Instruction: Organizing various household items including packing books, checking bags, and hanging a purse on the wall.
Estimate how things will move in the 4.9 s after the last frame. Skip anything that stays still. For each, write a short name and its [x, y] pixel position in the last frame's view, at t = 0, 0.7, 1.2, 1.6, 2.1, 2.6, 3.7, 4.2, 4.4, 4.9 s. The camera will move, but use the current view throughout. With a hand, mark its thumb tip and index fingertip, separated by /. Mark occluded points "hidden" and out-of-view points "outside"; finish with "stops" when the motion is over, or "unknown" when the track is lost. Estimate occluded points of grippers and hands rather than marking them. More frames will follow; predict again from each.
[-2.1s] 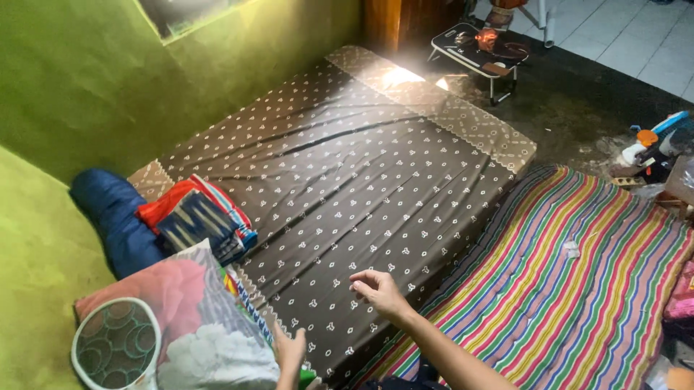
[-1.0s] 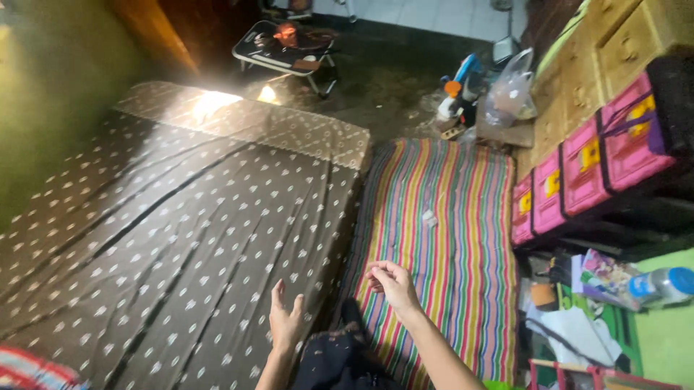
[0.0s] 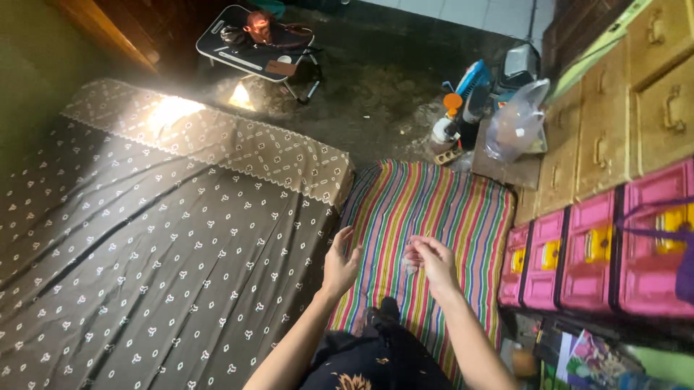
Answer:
orange-brown purse with strap: [258, 26] [258, 26] [258, 26] [258, 26] [258, 26] [258, 26] [261, 21] outside outside outside
left hand: [360, 244]/[350, 226] [333, 119]/[322, 110] [324, 60]/[312, 55] [336, 9]/[323, 6] outside outside outside outside outside outside
right hand: [417, 242]/[411, 239] [389, 103]/[384, 105] [380, 47]/[375, 50] outside outside outside [266, 16]/[273, 20] outside outside outside

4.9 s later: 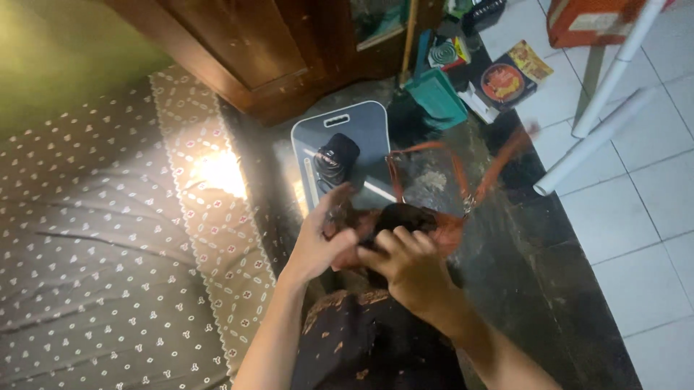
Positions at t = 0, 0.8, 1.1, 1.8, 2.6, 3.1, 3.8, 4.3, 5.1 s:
orange-brown purse with strap: [399, 230] [236, 271] [145, 270] [41, 279] [163, 223] [137, 246] [180, 223] [221, 159] [240, 177]
left hand: [355, 231]/[348, 184] [173, 266]/[183, 251] [34, 309]/[36, 286] outside [127, 270]/[108, 230] [137, 253]/[120, 225] [157, 193]/[168, 184] [97, 145]/[139, 141] [186, 176]/[195, 158]
right hand: [384, 261]/[363, 249] [248, 343]/[224, 331] [195, 351]/[162, 337] [96, 364]/[70, 343] [181, 240]/[183, 233] [117, 251]/[123, 233] [174, 197]/[173, 198] [298, 156]/[301, 158] [262, 187]/[256, 160]

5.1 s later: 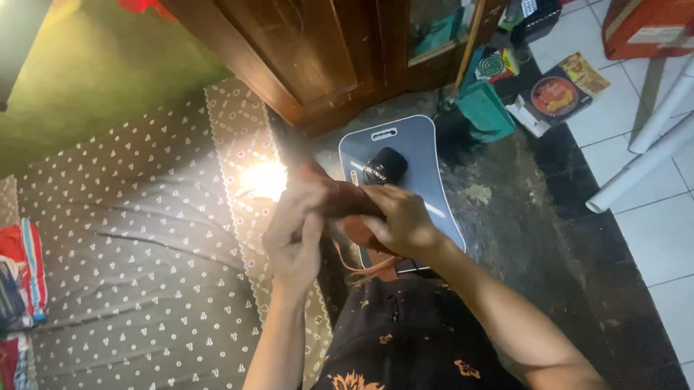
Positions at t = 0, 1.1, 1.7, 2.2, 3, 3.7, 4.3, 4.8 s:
orange-brown purse with strap: [347, 208] [607, 277] outside outside outside outside hidden hidden
left hand: [317, 212]/[324, 196] outside outside outside unknown
right hand: [365, 216]/[359, 191] [654, 386]/[649, 383] outside outside unknown

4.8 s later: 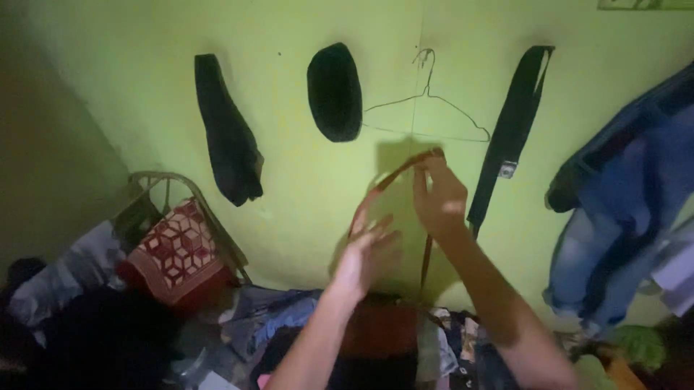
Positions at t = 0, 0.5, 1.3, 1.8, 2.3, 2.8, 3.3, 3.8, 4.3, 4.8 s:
orange-brown purse with strap: [382, 330] [439, 206] [405, 195] hidden hidden hidden hidden hidden hidden hidden
left hand: [378, 225]/[366, 205] [403, 155]/[381, 136] [343, 203]/[323, 192] [244, 371]/[217, 356] outside unknown
right hand: [419, 166]/[422, 158] [434, 65]/[429, 58] [348, 137]/[348, 127] [229, 350]/[219, 350] outside unknown

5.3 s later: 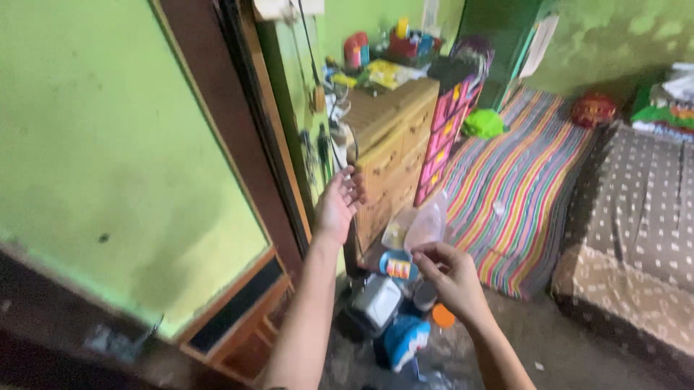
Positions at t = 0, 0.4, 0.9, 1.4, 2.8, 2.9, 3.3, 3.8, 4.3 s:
left hand: [341, 171]/[354, 166] [312, 110]/[328, 113] [313, 115]/[326, 114] [395, 172]/[416, 181] outside outside outside outside outside
right hand: [418, 251]/[414, 248] [408, 200]/[406, 202] [414, 197]/[413, 196] [469, 232]/[468, 233] outside outside outside outside outside

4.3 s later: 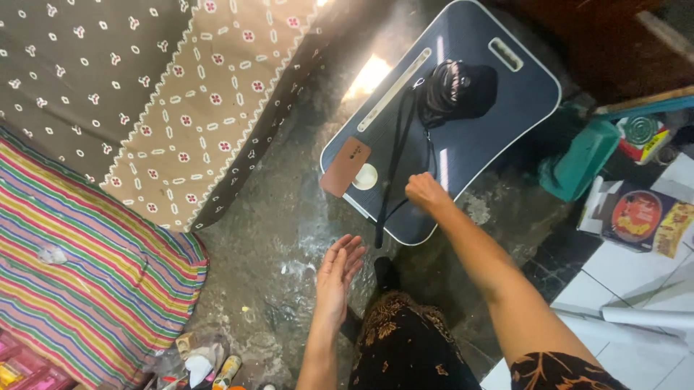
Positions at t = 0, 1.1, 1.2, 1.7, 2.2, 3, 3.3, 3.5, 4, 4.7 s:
small black zippered shoulder bag: [458, 91] [448, 270] [438, 340] [383, 373] [345, 373] outside [225, 389] [244, 341] [283, 344] outside
left hand: [341, 250]/[350, 237] outside/[350, 364] outside/[357, 351] outside/[333, 376] outside outside outside outside outside outside

